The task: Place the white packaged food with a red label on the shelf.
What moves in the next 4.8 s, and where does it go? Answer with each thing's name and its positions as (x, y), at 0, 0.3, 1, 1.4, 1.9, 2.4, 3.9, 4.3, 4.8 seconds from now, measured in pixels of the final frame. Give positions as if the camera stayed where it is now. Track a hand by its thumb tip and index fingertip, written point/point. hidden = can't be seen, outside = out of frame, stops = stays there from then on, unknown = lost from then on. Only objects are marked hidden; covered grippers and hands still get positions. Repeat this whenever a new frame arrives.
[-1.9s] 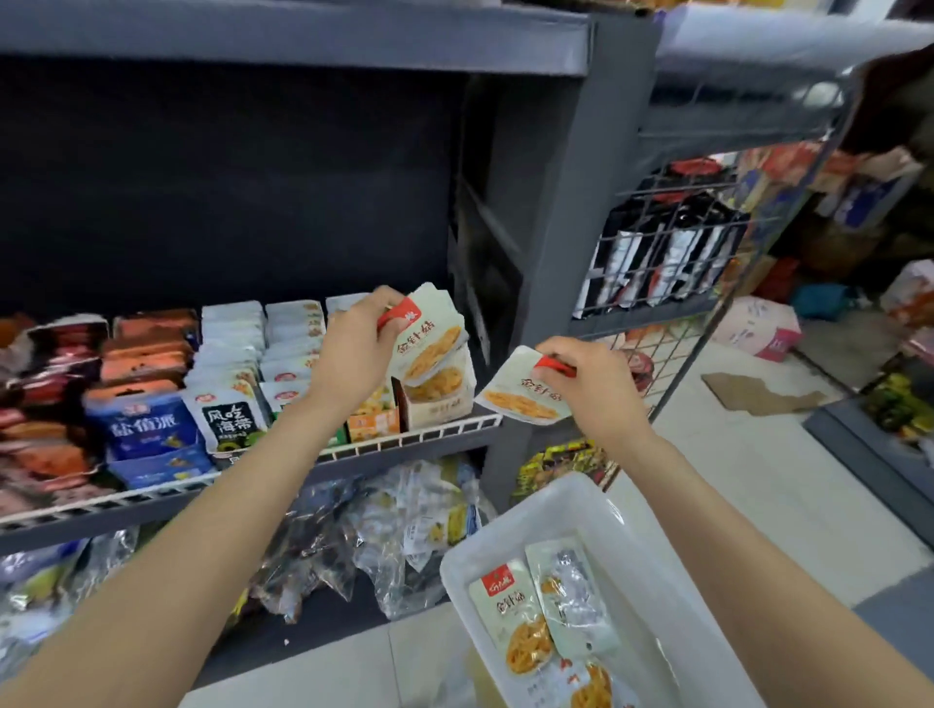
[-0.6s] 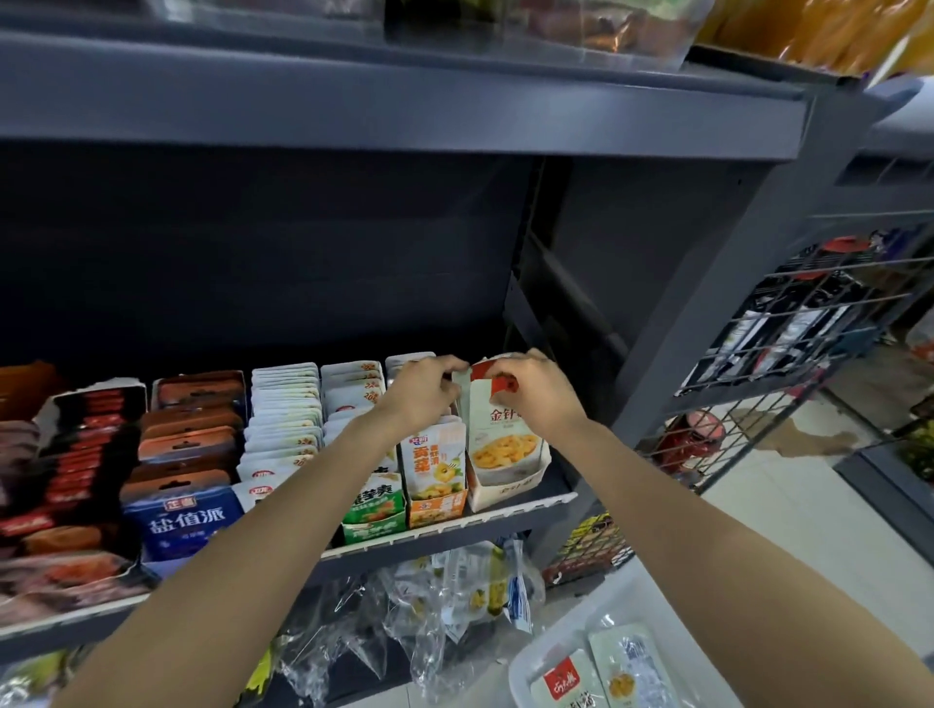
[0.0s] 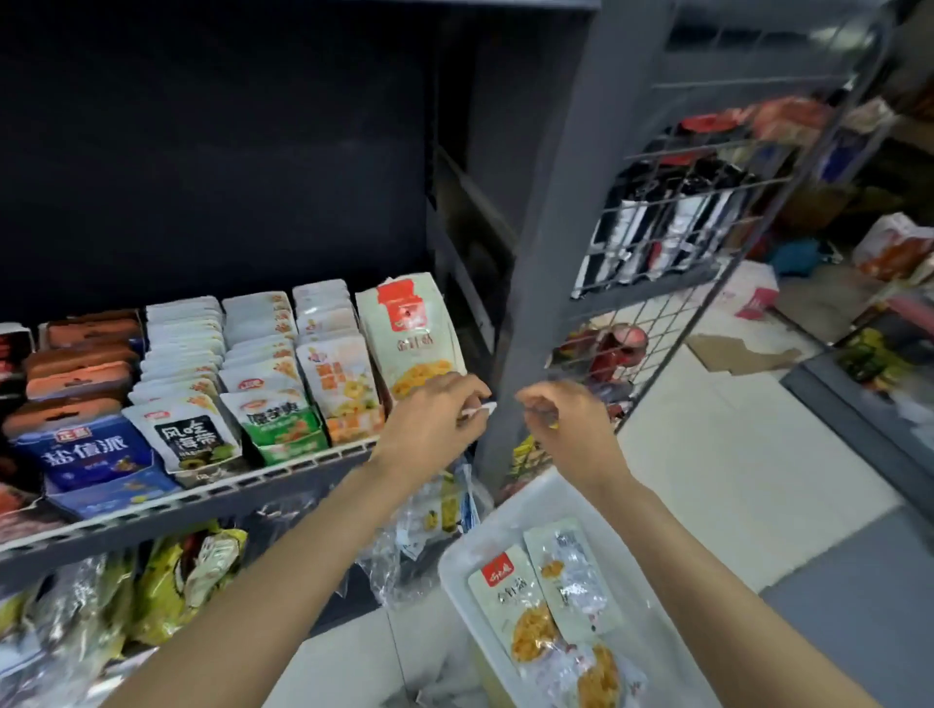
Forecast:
white enoki mushroom packet with red label: (517, 606) (517, 606) (522, 616) (534, 610) (527, 516) (415, 369) hidden hidden hidden
white enoki mushroom packet with red label: (572, 578) (572, 578) (599, 598) (638, 612) (619, 558) (534, 384) (418, 346) (417, 363) (424, 365)
left hand: (482, 406)/(489, 385) (543, 553)/(544, 528) (522, 616)/(505, 561) (525, 577)/(527, 565) (527, 506)/(524, 497) (383, 337)/(379, 332) (380, 352)/(370, 330) (348, 342)/(356, 320) (455, 434)/(455, 422)
right hand: (530, 411)/(517, 397) (601, 581)/(589, 542) (626, 637)/(621, 633) (662, 603)/(659, 613) (655, 542)/(657, 545) (557, 346)/(558, 359) (386, 292)/(385, 295) (405, 319)/(386, 311) (508, 450)/(491, 439)

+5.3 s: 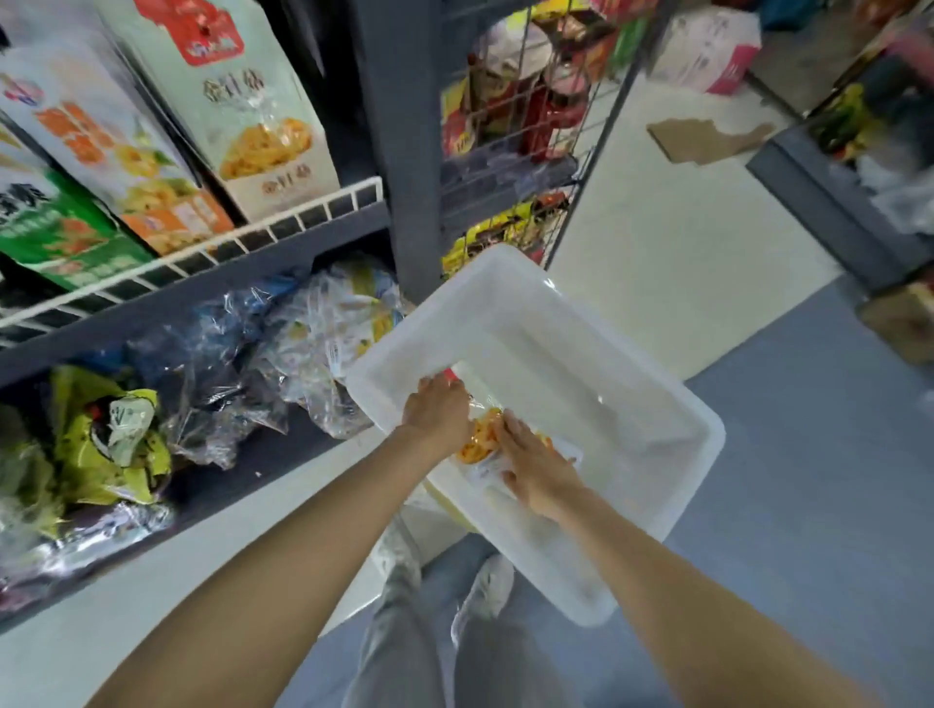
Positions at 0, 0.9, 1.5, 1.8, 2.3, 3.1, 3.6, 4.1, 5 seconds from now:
white enoki mushroom packet with red label: (474, 423) (454, 382) (343, 241) outside (225, 98) hidden hidden hidden hidden
white enoki mushroom packet with red label: (543, 450) (539, 441) (500, 263) (373, 57) outside (170, 57) (192, 91) (204, 106) (228, 115)
left hand: (470, 418)/(455, 379) (422, 356)/(423, 344) (280, 202)/(281, 171) outside (138, 20)/outside outside outside outside (86, 6)/(122, 3)
right hand: (504, 466)/(501, 413) (546, 437)/(566, 411) (530, 229)/(512, 230) (424, 16)/outside outside outside outside (195, 71)/outside (217, 89)/(190, 39)

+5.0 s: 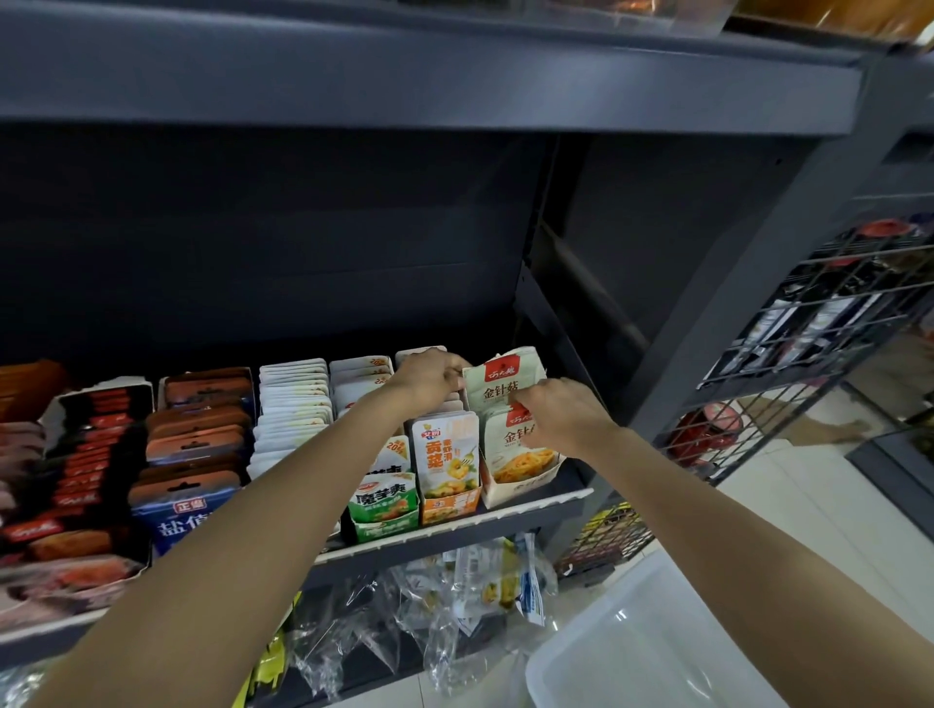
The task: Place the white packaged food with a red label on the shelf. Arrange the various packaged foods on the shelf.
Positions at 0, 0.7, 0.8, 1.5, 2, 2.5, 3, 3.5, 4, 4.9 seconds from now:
white enoki mushroom packet with red label: (518, 444) (512, 434) (509, 426) (512, 426) (509, 428) (513, 425) (512, 429) (517, 440) stops
left hand: (461, 374)/(472, 367) (467, 371)/(481, 350) (479, 371)/(491, 351) (485, 375)/(494, 343) (486, 389)/(491, 352) (491, 385)/(492, 359) (478, 367)/(488, 339) (447, 461)/(423, 383) (420, 417)/(420, 367) (422, 425)/(425, 386)
right hand: (518, 429)/(506, 393) (532, 405)/(553, 351) (527, 397)/(549, 349) (525, 385)/(539, 340) (530, 393)/(518, 340) (532, 380)/(516, 350) (525, 393)/(525, 335) (476, 388)/(464, 350) (443, 376)/(430, 349) (447, 378)/(440, 375)

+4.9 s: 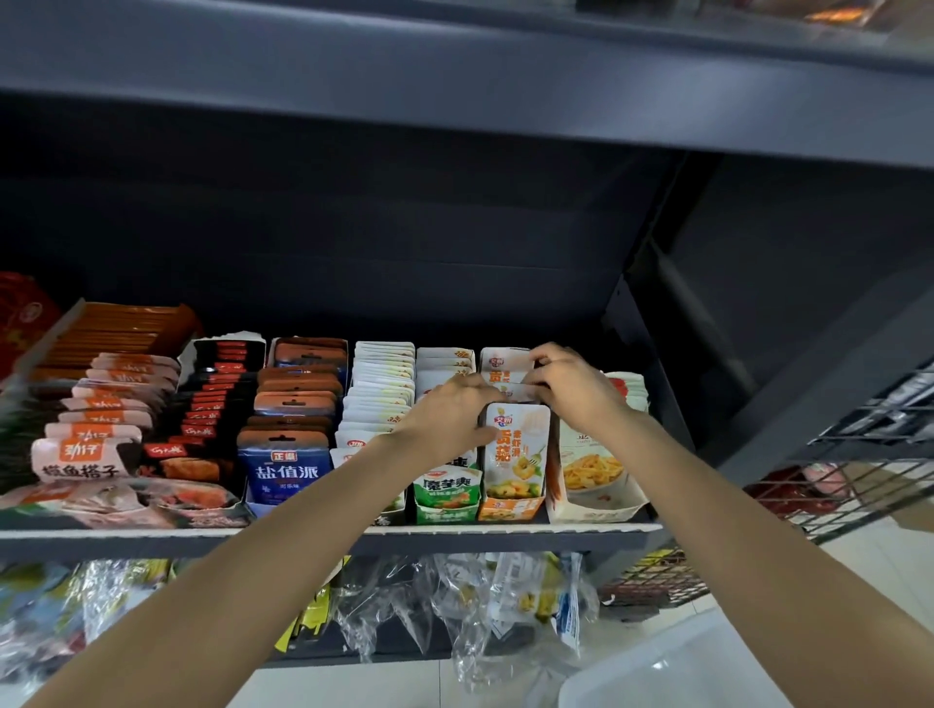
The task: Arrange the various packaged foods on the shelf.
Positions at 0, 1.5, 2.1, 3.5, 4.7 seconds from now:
left hand: (498, 425)/(505, 386) (495, 427)/(495, 419) (486, 424)/(477, 430) (501, 419)/(509, 361) (513, 440)/(515, 403)
right hand: (528, 382)/(520, 378) (514, 402)/(507, 366) (522, 398)/(517, 391) (554, 406)/(531, 385) (549, 497)/(537, 481)

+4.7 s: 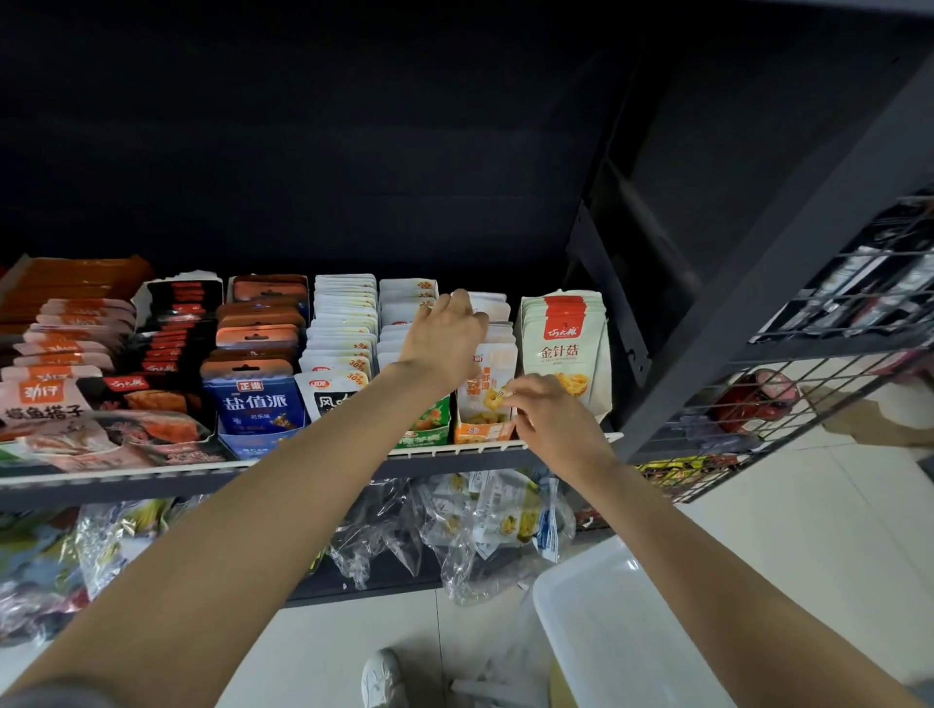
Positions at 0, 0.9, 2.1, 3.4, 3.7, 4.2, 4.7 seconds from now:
left hand: (477, 361)/(477, 326) (477, 370)/(496, 327) (467, 384)/(496, 358) (480, 406)/(498, 308) (495, 384)/(495, 285) (496, 347)/(497, 287) (479, 311)/(470, 277)
right hand: (514, 411)/(502, 399) (499, 404)/(517, 392) (502, 405)/(519, 383) (530, 420)/(504, 401) (526, 418)/(511, 415) (518, 415)/(512, 417) (521, 393)/(522, 367)

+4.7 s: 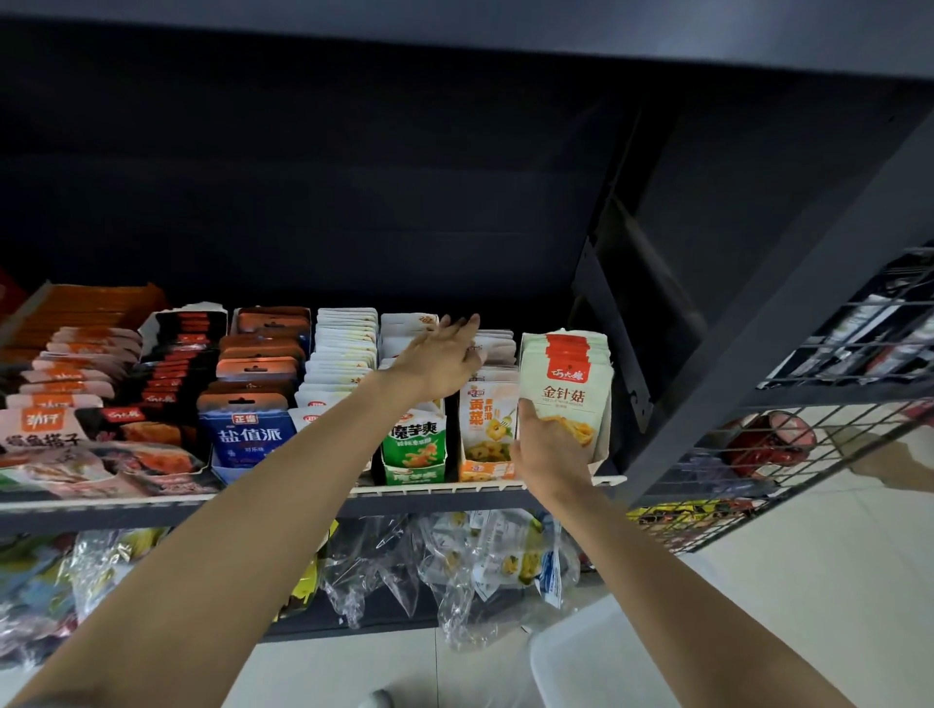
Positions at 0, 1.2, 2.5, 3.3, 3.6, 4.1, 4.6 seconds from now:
bunch of green and white snack packets: (413, 423) (413, 423) (362, 412) (355, 398) stops
left hand: (479, 347)/(471, 312) (503, 373)/(499, 322) (407, 420)/(407, 337) (390, 398)/(400, 355) (392, 398)/(399, 355) (391, 404)/(401, 363) (391, 402)/(401, 362)
right hand: (520, 432)/(522, 405) (526, 432)/(532, 401) (456, 395)/(427, 338) (431, 337)/(411, 317) (424, 339)/(409, 322) (419, 369)/(413, 349) (416, 369)/(408, 348)

